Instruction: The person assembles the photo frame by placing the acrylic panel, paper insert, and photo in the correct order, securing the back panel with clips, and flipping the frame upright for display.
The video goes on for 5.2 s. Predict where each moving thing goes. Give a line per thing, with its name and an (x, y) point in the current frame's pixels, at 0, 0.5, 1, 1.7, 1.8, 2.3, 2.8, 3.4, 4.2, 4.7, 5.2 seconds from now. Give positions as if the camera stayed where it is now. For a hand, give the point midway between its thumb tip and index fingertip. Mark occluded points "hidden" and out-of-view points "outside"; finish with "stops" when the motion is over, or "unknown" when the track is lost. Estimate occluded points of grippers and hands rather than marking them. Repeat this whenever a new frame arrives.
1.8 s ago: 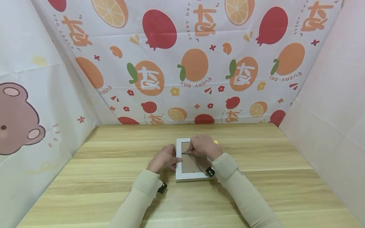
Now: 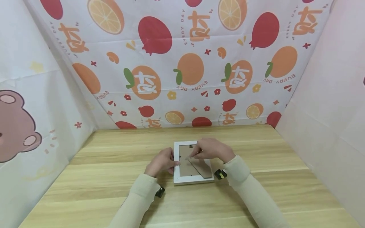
yellow-handled screwdriver: (202, 153) (207, 157) (207, 159) (208, 161) stops
right hand: (183, 159) (188, 164) (189, 168) (190, 173) stops

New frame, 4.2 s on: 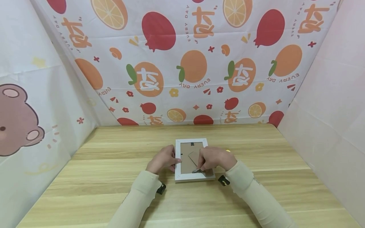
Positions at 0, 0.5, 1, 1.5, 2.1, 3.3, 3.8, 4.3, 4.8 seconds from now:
yellow-handled screwdriver: (210, 161) (211, 160) (211, 161) (211, 161) (211, 161) (214, 153) (235, 142) (242, 146) (245, 149)
right hand: (191, 172) (191, 171) (191, 172) (191, 171) (191, 172) (198, 158) (221, 145) (231, 145) (235, 147)

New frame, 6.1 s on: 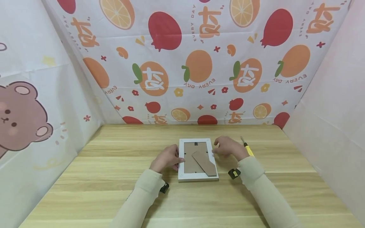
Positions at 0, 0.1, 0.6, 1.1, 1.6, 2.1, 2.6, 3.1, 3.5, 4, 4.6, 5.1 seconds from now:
white photo frame: (197, 159) (197, 159) (197, 159) (198, 156) (199, 148) (191, 146) (197, 151) (204, 152) (200, 159) (198, 160) (194, 161) (194, 160)
left hand: (173, 159) (173, 160) (172, 162) (174, 157) (179, 145) (182, 143) (195, 150) (204, 159) (185, 150) (172, 158) (166, 160) (167, 159)
right hand: (204, 149) (203, 150) (203, 156) (203, 156) (202, 154) (202, 137) (203, 127) (201, 137) (204, 139) (202, 143) (198, 153) (198, 153)

